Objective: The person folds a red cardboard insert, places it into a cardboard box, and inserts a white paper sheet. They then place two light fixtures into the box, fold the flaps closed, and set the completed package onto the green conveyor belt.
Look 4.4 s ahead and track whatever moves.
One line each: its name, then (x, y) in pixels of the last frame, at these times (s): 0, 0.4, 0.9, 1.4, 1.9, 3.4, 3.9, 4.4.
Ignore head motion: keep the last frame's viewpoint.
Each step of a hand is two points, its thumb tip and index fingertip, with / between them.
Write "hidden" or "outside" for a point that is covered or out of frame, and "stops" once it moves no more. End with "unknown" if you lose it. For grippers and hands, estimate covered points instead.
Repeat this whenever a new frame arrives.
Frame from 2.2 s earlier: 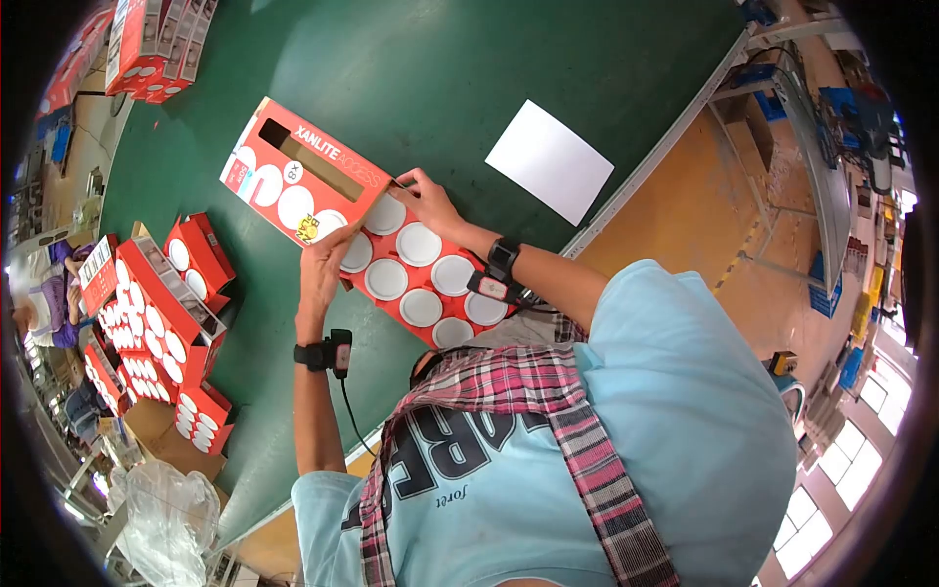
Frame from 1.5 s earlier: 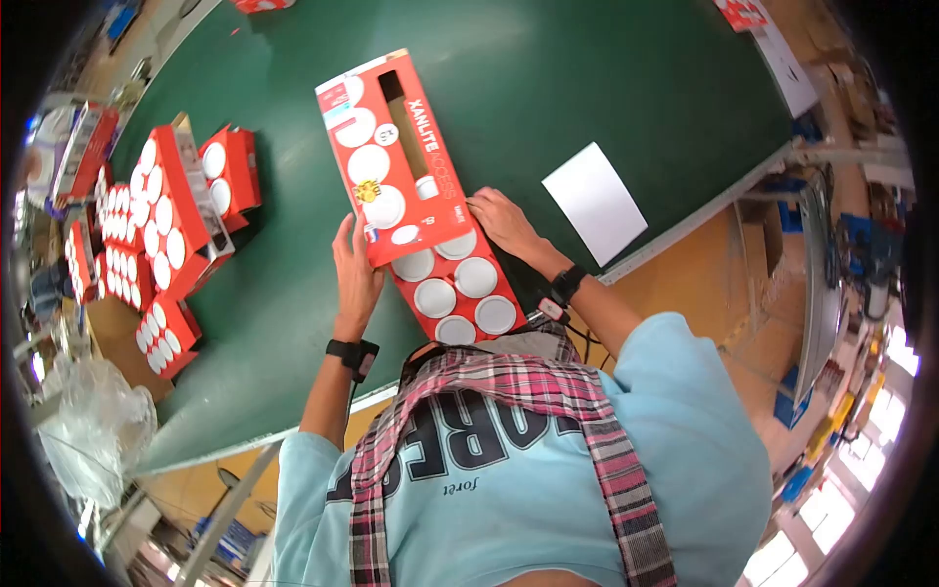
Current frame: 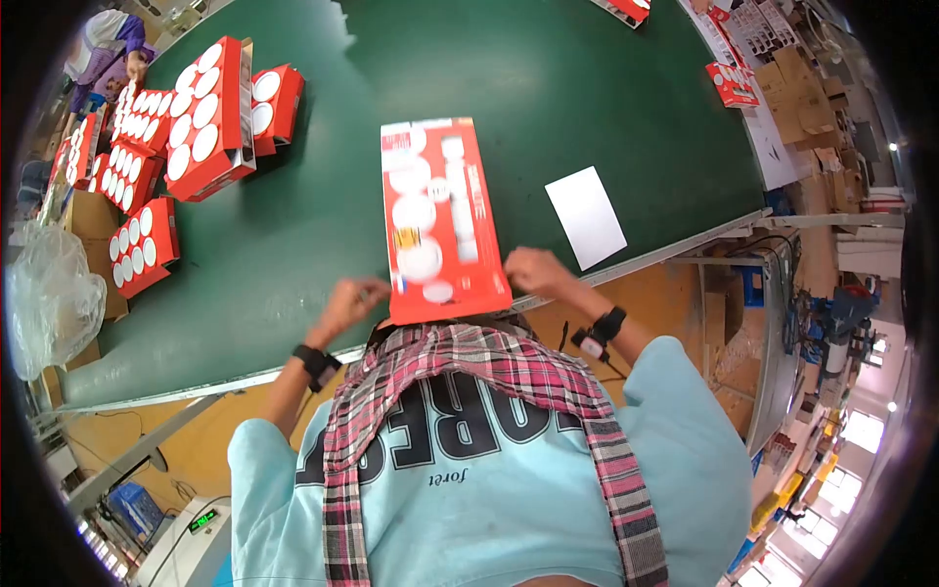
red Xanlite cardboard box: (440, 220) (421, 143) (437, 155) (423, 150) (443, 120) (350, 153) (345, 156) (358, 158)
red insert with round white lights: (459, 217) (420, 113) (440, 143) (422, 129) (451, 76) (346, 147) stops
white paper instruction sheet: (585, 217) (585, 217) (585, 217) (585, 217) (585, 217) (486, 197) (504, 232) (488, 236)
left hand: (384, 295)/(383, 291) (312, 98)/(324, 107) (384, 147)/(385, 115) (384, 82)/(375, 82) (414, 129)/(423, 75) (318, 187)/(314, 173) stops
right hand: (514, 275)/(509, 274) (525, 96)/(510, 99) (523, 120)/(519, 123) (482, 162)/(464, 137) (608, 161)/(617, 150) (535, 239)/(539, 232) (512, 220)/(511, 203) (519, 252)/(554, 248)

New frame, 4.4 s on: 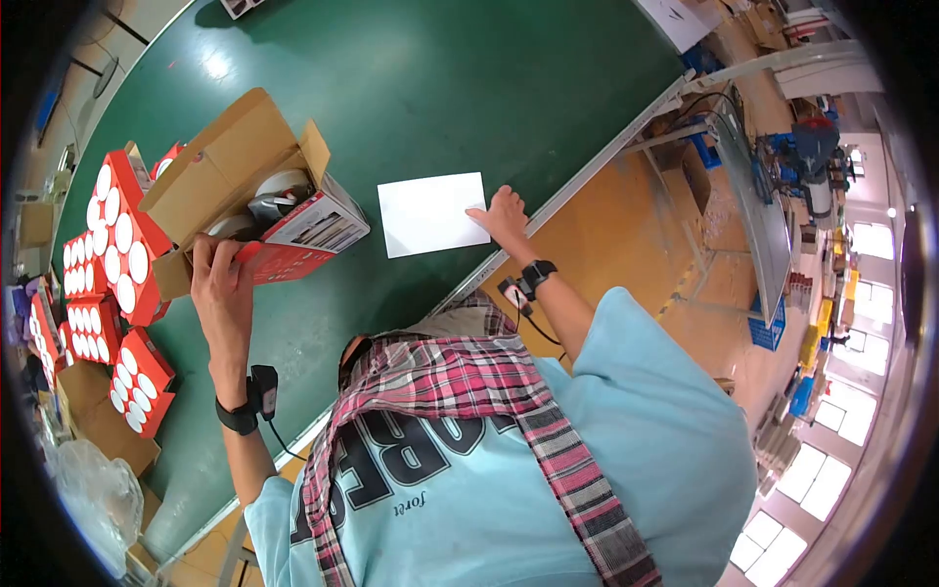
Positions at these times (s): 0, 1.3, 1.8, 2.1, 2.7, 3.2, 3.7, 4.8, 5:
red Xanlite cardboard box: (271, 214) (266, 236) (276, 232) (278, 232) (278, 236) (278, 261) (278, 260) (291, 295) (288, 301)
red insert with round white lights: (258, 207) (261, 233) (269, 227) (272, 224) (274, 225) (270, 257) (271, 244) (245, 264) (249, 266)
white paper instruction sheet: (433, 214) (438, 281) (495, 182) (561, 164) (539, 215) (674, 57) (412, 161) (207, 292) (209, 302)
left hand: (250, 258)/(238, 250) (259, 283)/(252, 276) (258, 276)/(252, 268) (260, 276)/(249, 269) (262, 275)/(253, 269) (257, 294)/(255, 287) (262, 282)/(258, 273) (259, 290)/(260, 280) (258, 291)/(258, 282)
right hand: (470, 215)/(501, 195) (499, 288)/(481, 280) (557, 210)/(548, 201) (555, 221)/(540, 219) (518, 243)/(503, 238) (635, 142)/(632, 123) (565, 177)/(480, 90) (206, 281)/(163, 244) (208, 273)/(172, 247)

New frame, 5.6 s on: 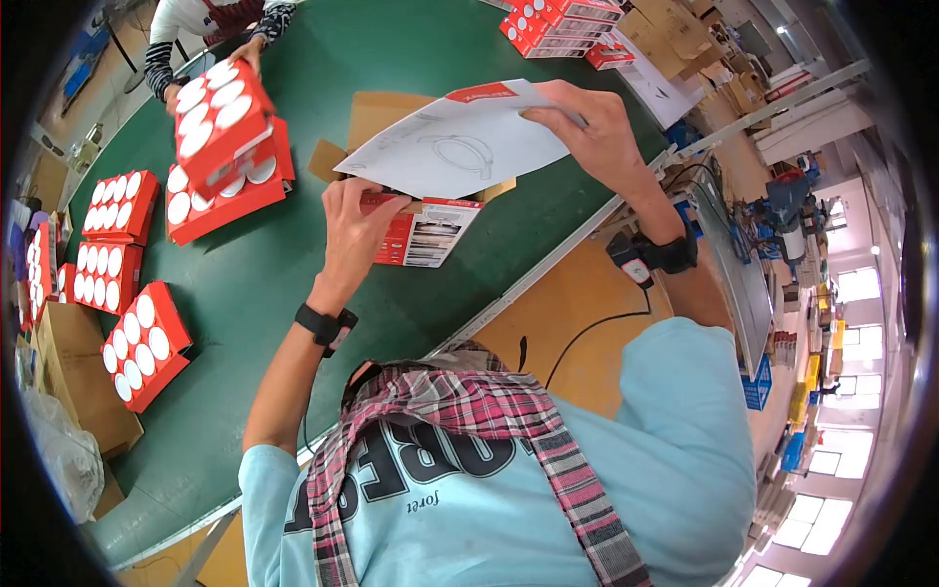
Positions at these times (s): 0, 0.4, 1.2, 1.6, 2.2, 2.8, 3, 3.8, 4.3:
red Xanlite cardboard box: (420, 223) (424, 222) (414, 210) (412, 205) (398, 194) (267, 254) (258, 262) (258, 252) (244, 271)
red insert with round white lights: (392, 188) (391, 186) (379, 169) (400, 179) (402, 159) (262, 243) (254, 251) (253, 250) (241, 265)
white paper instruction sheet: (455, 144) (447, 129) (413, 184) hidden hidden hidden hidden hidden hidden
left hand: (389, 212)/(402, 196) (384, 215)/(401, 198) (385, 216)/(403, 201) (384, 215)/(403, 198) (378, 189)/(356, 159) (260, 287)/(249, 276) (199, 271)/(168, 231) (150, 251)/(179, 222) (192, 280)/(196, 251)
right hand: (528, 114)/(516, 92) (505, 89)/(492, 70) (437, 178)/(429, 165) (450, 193)/(444, 185) (438, 212)/(458, 165) (317, 253)/(313, 214) (322, 260)/(317, 221) (307, 203)/(296, 191) (272, 223)/(266, 207)

